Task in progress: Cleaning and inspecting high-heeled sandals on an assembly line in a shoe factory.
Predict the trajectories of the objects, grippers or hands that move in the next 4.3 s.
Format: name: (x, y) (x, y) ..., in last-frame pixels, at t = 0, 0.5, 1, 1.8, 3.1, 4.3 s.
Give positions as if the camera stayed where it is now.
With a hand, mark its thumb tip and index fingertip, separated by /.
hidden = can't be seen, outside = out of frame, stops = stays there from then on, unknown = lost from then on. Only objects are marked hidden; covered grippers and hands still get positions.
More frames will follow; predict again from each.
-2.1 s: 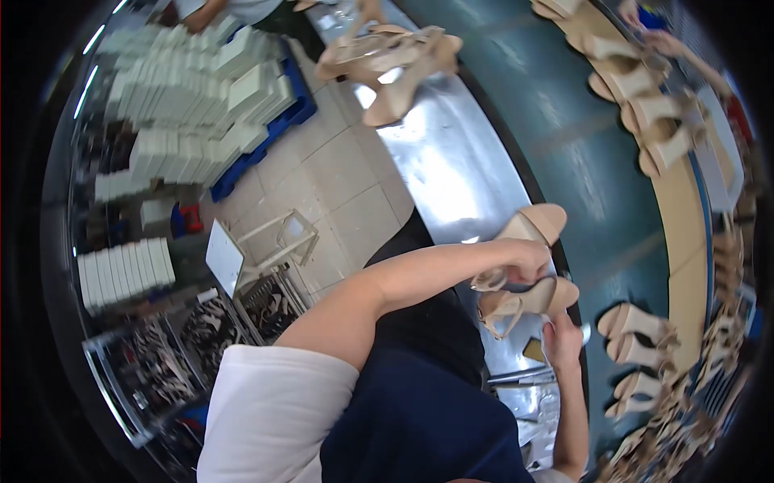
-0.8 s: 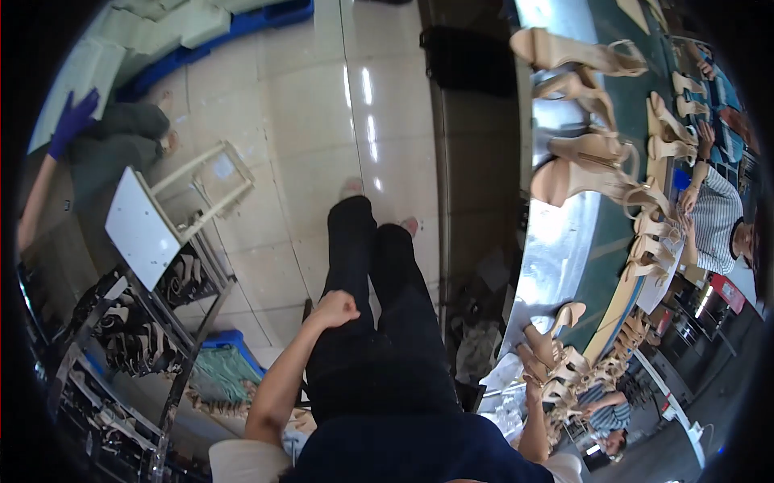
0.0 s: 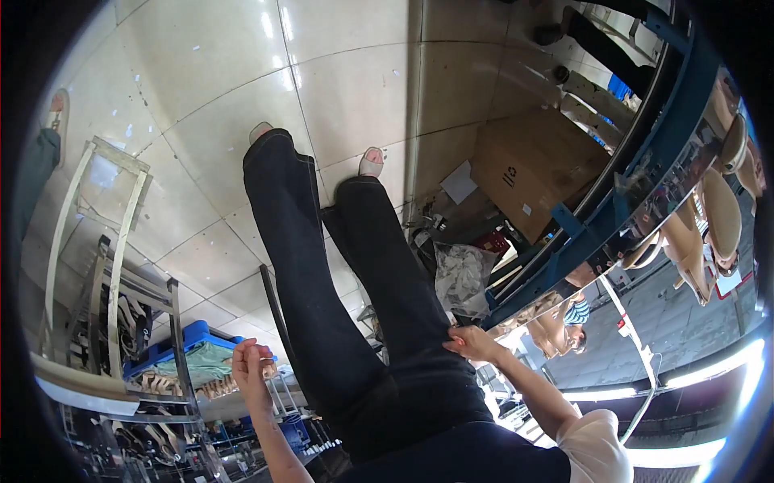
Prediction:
white wiping cloth: hidden hidden hidden (490, 324) (491, 354) (537, 311)
left hand: (250, 351)/(251, 342) (108, 410)/(109, 385) (113, 388)/(111, 353) (546, 326)/(536, 303) (538, 338)/(556, 324) (543, 352)/(548, 345)
right hand: (447, 347)/(461, 345) (448, 280)/(448, 294) (442, 300)/(440, 307) (492, 332)/(489, 331) (491, 355)/(500, 353) (545, 307)/(549, 298)

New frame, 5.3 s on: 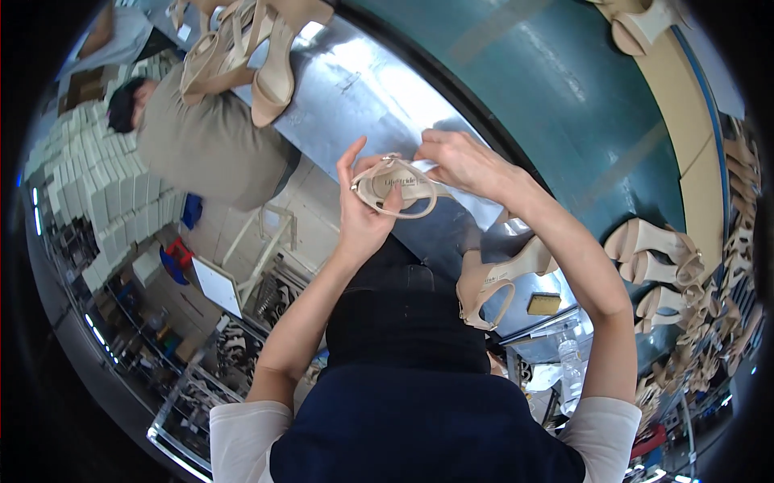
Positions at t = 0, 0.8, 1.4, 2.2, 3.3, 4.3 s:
beige ankle-strap sandal: (417, 188) (436, 187) (436, 189) (426, 185) (436, 191) (399, 213)
white wiping cloth: (466, 199) (478, 193) (474, 189) (479, 195) (475, 186) (515, 343)
left hand: (403, 188)/(364, 140) (406, 191)/(387, 142) (410, 189)/(351, 133) (403, 186)/(388, 138) (407, 194)/(376, 146) (409, 123)/(445, 94)
right hand: (432, 174)/(425, 162) (446, 170)/(441, 156) (441, 169)/(436, 158) (426, 162)/(427, 155) (435, 172)/(428, 160) (540, 353)/(556, 349)

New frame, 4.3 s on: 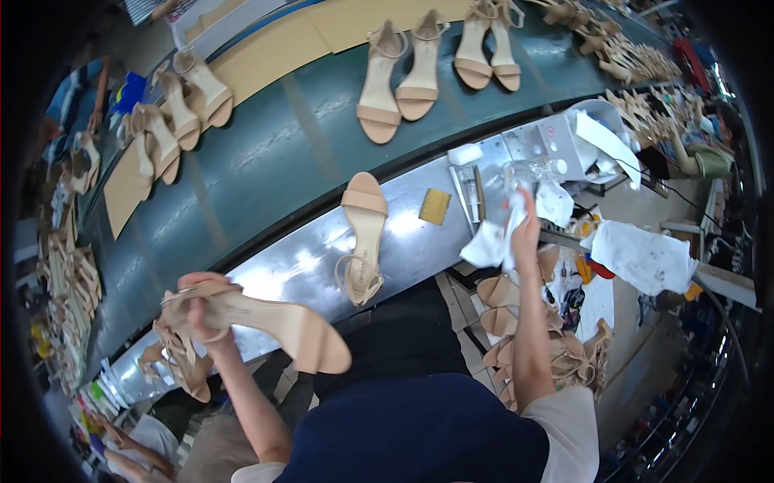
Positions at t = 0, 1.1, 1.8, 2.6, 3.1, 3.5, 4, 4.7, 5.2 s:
beige ankle-strap sandal: (260, 319) (278, 325) (282, 323) (287, 326) (287, 327) (282, 331) (235, 329) (274, 270) (296, 252)
white wiping cloth: (496, 239) (320, 309) (341, 308) (338, 312) (340, 309) (343, 312) (435, 306) (512, 244) (551, 231)
left hand: (197, 302)/(205, 277) (282, 256)/(275, 261) (283, 257)/(278, 253) (292, 263)/(286, 258) (289, 261)/(283, 256) (288, 266)/(278, 263) (215, 290)/(210, 281) (338, 305)/(308, 292) (299, 321)/(302, 298)
right hand: (515, 212)/(517, 192) (308, 285)/(307, 278) (334, 292)/(325, 286) (338, 302)/(339, 291) (336, 297)/(334, 287) (337, 303)/(336, 294) (419, 286)/(412, 285) (522, 223)/(527, 206) (560, 196)/(563, 179)

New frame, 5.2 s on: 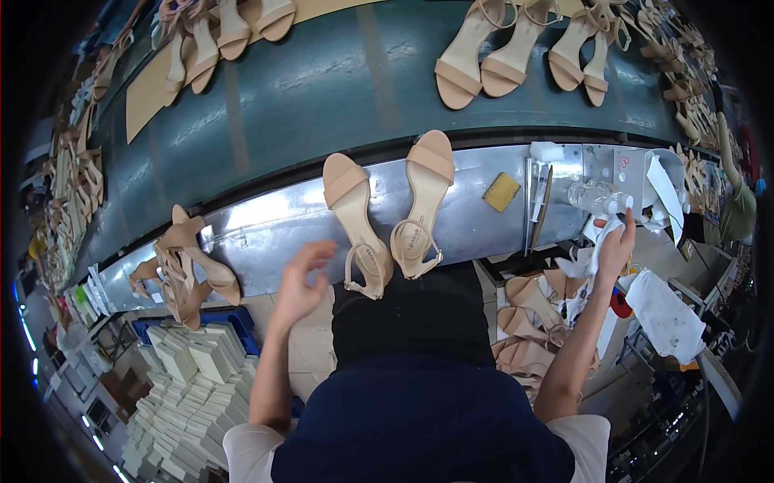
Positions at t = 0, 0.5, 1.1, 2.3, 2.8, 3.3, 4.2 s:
beige ankle-strap sandal: (422, 205) (425, 199) (427, 220) (395, 296) (361, 325) (340, 326) (359, 327)
white wiping cloth: (593, 251) (448, 226) (465, 244) hidden (577, 221) stops
clear syringe: (537, 193) (537, 193) (537, 193) (554, 172) (473, 226) (517, 279) (376, 336)
small white sponge block: (547, 152) (547, 152) (547, 152) (553, 144) (412, 173) (308, 225) (328, 228)
left hand: (322, 275)/(333, 251) (414, 173)/(406, 152) (408, 187)/(409, 163) (370, 233)/(373, 208) (354, 259)/(359, 235) (357, 275)/(346, 255) (382, 276)/(366, 255)
right hand: (613, 223)/(620, 208) (444, 198)/(442, 195) (464, 220)/(467, 202) (547, 180)/(557, 178) (486, 245)/(482, 214) (522, 300)/(507, 264) (451, 363)/(407, 329)

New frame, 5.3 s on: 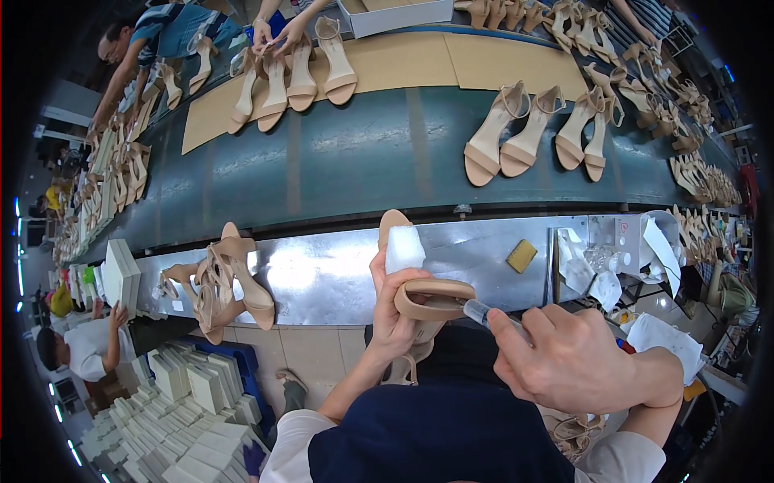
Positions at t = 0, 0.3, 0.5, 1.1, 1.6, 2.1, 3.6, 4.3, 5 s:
beige ankle-strap sandal: (392, 225) (392, 225) (392, 225) (392, 225) (392, 225) (392, 225) (392, 225) (392, 225) (396, 270)
beige ankle-strap sandal: (429, 312) (434, 311) (441, 315) (439, 316) (451, 307) (448, 318) (449, 298) (493, 289) (474, 263)
clear syringe: (486, 315) (491, 313) (496, 315) (520, 253) (543, 276) stops
small white sponge block: (404, 248) (410, 247) (418, 250) (491, 199) (549, 243) stops
left hand: (427, 296)/(425, 277) (430, 297)/(429, 277) (433, 299)/(434, 281) (431, 295)/(438, 277) (440, 293)/(443, 273) (451, 291)/(453, 266) (424, 276)/(425, 253) (470, 255)/(465, 233) (395, 269)/(391, 261)
right hand: (519, 354)/(509, 317) (519, 353)/(524, 318) (526, 353)/(534, 326) (517, 273)/(522, 249) (512, 331)/(531, 292) (475, 300)/(443, 284) (475, 290)/(522, 215) (636, 354)/(638, 351) (475, 281)/(469, 269)

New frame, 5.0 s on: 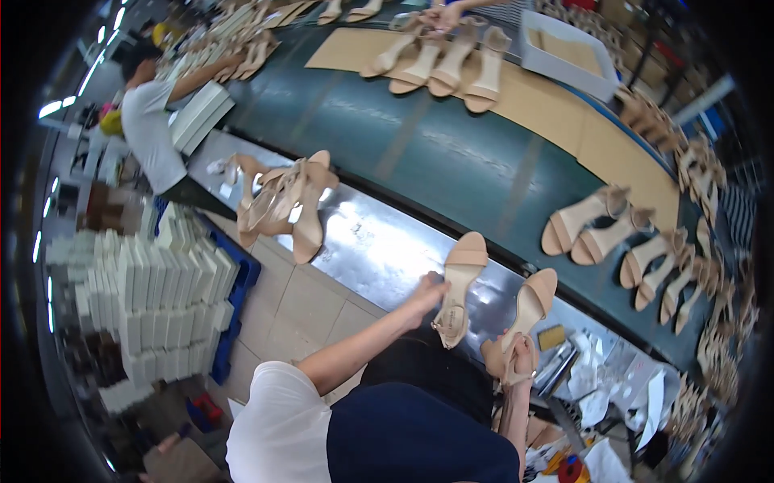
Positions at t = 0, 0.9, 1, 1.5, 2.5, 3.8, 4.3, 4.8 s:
beige ankle-strap sandal: (458, 287) (350, 233) stops
beige ankle-strap sandal: (525, 324) (382, 265) stops
beige ankle-strap sandal: (276, 197) (298, 198) (298, 197) (266, 159) (493, 149) (488, 282) (482, 287) (500, 280)
beige ankle-strap sandal: (308, 220) (308, 220) (308, 220) (316, 210) (570, 197) (522, 312) (520, 319) (536, 314)
left hand: (454, 286)/(452, 276) (295, 238)/(282, 226) (301, 237)/(290, 223) (280, 181)/(264, 164) (496, 220)/(468, 144) (473, 298)/(470, 268) (471, 296)/(470, 266) (484, 297)/(485, 267)
right hand: (512, 338)/(512, 325) (399, 244)/(401, 248) (396, 223)/(396, 229) (348, 199)/(342, 168) (541, 241)/(576, 216) (507, 327)/(536, 310) (509, 331)/(537, 313) (519, 332)/(546, 312)

